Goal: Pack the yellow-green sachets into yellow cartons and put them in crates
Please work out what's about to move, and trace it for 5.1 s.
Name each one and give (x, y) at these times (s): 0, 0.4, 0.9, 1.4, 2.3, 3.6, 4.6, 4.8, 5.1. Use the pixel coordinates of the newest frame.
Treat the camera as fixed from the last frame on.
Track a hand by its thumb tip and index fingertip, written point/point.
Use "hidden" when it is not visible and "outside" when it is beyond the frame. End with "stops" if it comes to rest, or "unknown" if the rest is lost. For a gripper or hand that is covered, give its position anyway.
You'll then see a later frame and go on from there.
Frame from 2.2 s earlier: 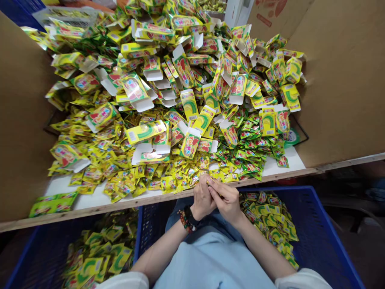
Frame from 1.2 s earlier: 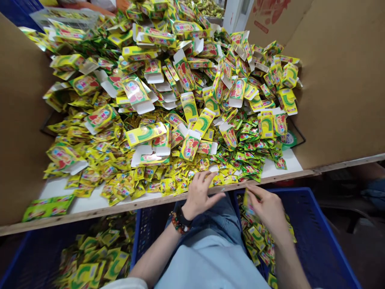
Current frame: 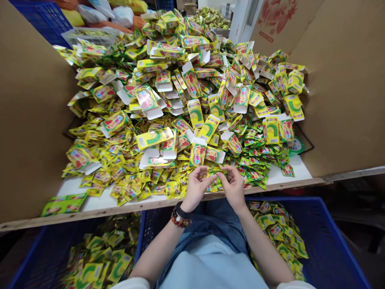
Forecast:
yellow carton: (197, 153) (197, 153) (216, 171) (220, 187) (221, 193) hidden hidden hidden hidden
bunch of yellow-green sachets: (214, 171) (220, 167) (232, 161) (221, 172) hidden hidden hidden hidden hidden
bunch of yellow-green sachets: hidden hidden hidden hidden hidden hidden (219, 172) (242, 167) (244, 162)
left hand: (216, 176)/(210, 171) (215, 168)/(209, 166) (215, 176)/(213, 159) (223, 192)/(221, 174) (224, 196)/(221, 186) (202, 163)/(201, 167) (217, 173)/(215, 173) (213, 162)/(215, 152) (210, 163)/(212, 152)
right hand: (219, 173)/(220, 170) (228, 173)/(227, 172) (238, 165)/(233, 162) (228, 175)/(217, 171) (218, 191)/(213, 178) (216, 167)/(215, 167) (219, 175)/(220, 168) (237, 169)/(239, 166) (242, 163)/(244, 159)

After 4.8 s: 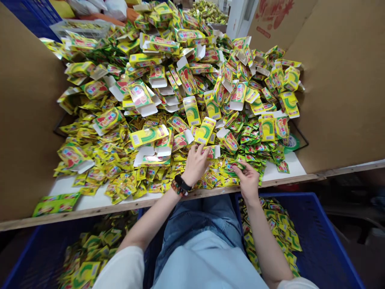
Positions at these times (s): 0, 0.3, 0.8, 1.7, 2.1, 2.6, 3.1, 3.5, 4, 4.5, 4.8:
yellow carton: (208, 152) (206, 155) (214, 179) (214, 191) (212, 188) (208, 188) hidden hidden hidden hidden hidden
bunch of yellow-green sachets: (237, 165) (239, 159) (220, 170) hidden hidden hidden hidden hidden hidden hidden hidden
bunch of yellow-green sachets: hidden hidden hidden hidden hidden hidden hidden (222, 159) (212, 178) (213, 181) (212, 177)
left hand: (208, 160)/(211, 150) (206, 161)/(208, 150) (213, 182)/(214, 166) (221, 196)/(213, 183) (215, 191)/(209, 175) (213, 193)/(209, 177) (182, 162)/(187, 162) (187, 160)/(189, 160) (212, 176)/(212, 172) (213, 179)/(206, 184) (213, 180)/(205, 186)
right hand: (232, 167)/(234, 163) (237, 161)/(239, 157) (223, 170)/(218, 166) (214, 187)/(210, 173) (210, 186)/(207, 177) (210, 196)/(202, 183) (227, 164)/(220, 157) (221, 159)/(220, 160) (214, 173)/(213, 176) (212, 178)/(212, 175) (215, 171)/(214, 173)

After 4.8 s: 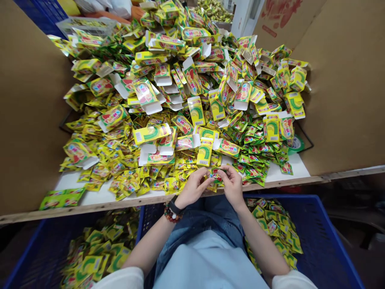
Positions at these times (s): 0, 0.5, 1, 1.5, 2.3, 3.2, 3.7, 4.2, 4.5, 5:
yellow carton: (205, 152) (205, 152) (205, 152) (205, 152) (205, 152) (213, 171) (212, 176) (215, 185) (219, 189) (213, 188)
bunch of yellow-green sachets: (215, 176) (219, 175) (216, 173) (217, 173) (216, 174) (236, 163) (216, 169) (221, 174) (219, 178) hidden
left hand: (216, 179)/(208, 184) (220, 187)/(211, 173) (217, 176)/(216, 169) (212, 175)/(207, 171) (216, 175)/(210, 185) (220, 181)/(221, 172) (217, 184)/(211, 167) (217, 191)/(213, 175) (221, 196)/(220, 180) (219, 194)/(213, 174)
right hand: (218, 170)/(217, 171) (221, 173)/(223, 167) (215, 173)/(215, 174) (216, 176)/(213, 173) (219, 171)/(218, 169) (244, 167)/(243, 165) (222, 173)/(216, 175) (231, 177)/(226, 182) (229, 181)/(222, 187) (215, 184)/(207, 178)

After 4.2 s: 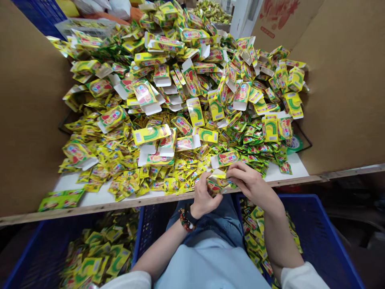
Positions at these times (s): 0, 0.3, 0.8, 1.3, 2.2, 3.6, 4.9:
yellow carton: (227, 158) (227, 158) (227, 158) (227, 158) (227, 158) (227, 158) (218, 180)
left hand: (217, 192)/(213, 175) (221, 196)/(220, 180) (219, 194)/(213, 174) (217, 195)/(212, 183) (221, 196)/(217, 176) (219, 173)/(216, 171) (222, 185)/(217, 169)
right hand: (231, 177)/(226, 182) (229, 181)/(222, 187) (215, 184)/(207, 178) (215, 183)/(210, 172) (219, 196)/(211, 183) (222, 171)/(222, 164) (225, 175)/(218, 173)

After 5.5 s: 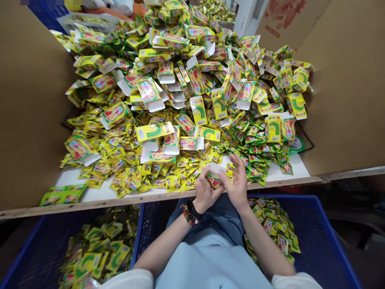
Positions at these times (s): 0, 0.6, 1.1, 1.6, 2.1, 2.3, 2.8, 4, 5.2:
yellow carton: (214, 178) (218, 181) (217, 180) (286, 213) hidden hidden hidden hidden hidden
yellow carton: (189, 144) (189, 144) (189, 144) (189, 144) (189, 144) (189, 144) (189, 144) (213, 177) (215, 179)
bunch of yellow-green sachets: hidden hidden hidden hidden (223, 150) (216, 159) (221, 163) hidden hidden
left hand: (222, 183)/(209, 168) (223, 186)/(215, 168) (221, 185)/(219, 167) (213, 167)/(216, 162) (208, 155)/(209, 157) (212, 157)/(212, 157) (216, 161)/(214, 160) (217, 179)/(213, 166) (219, 182)/(214, 168)
right hand: (221, 173)/(227, 156) (214, 183)/(212, 173) (215, 184)/(208, 172) (244, 172)/(237, 164) (225, 149)/(224, 145) (220, 164)/(217, 154) (225, 162)/(225, 161) (214, 174)/(207, 168) (214, 176)/(210, 169)

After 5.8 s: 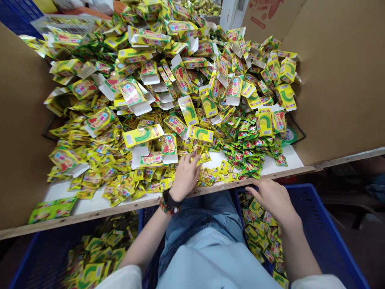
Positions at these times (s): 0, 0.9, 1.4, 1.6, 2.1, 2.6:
left hand: (200, 166)/(203, 156) (209, 159)/(207, 163) (208, 167)/(204, 173) (209, 171)/(205, 177) (216, 174)/(213, 173) (210, 172)/(209, 178)
right hand: (247, 185)/(245, 183) (216, 162)/(213, 163) (219, 160)/(215, 164) (219, 160)/(217, 162) (214, 164)/(216, 163) (211, 162)/(210, 165)

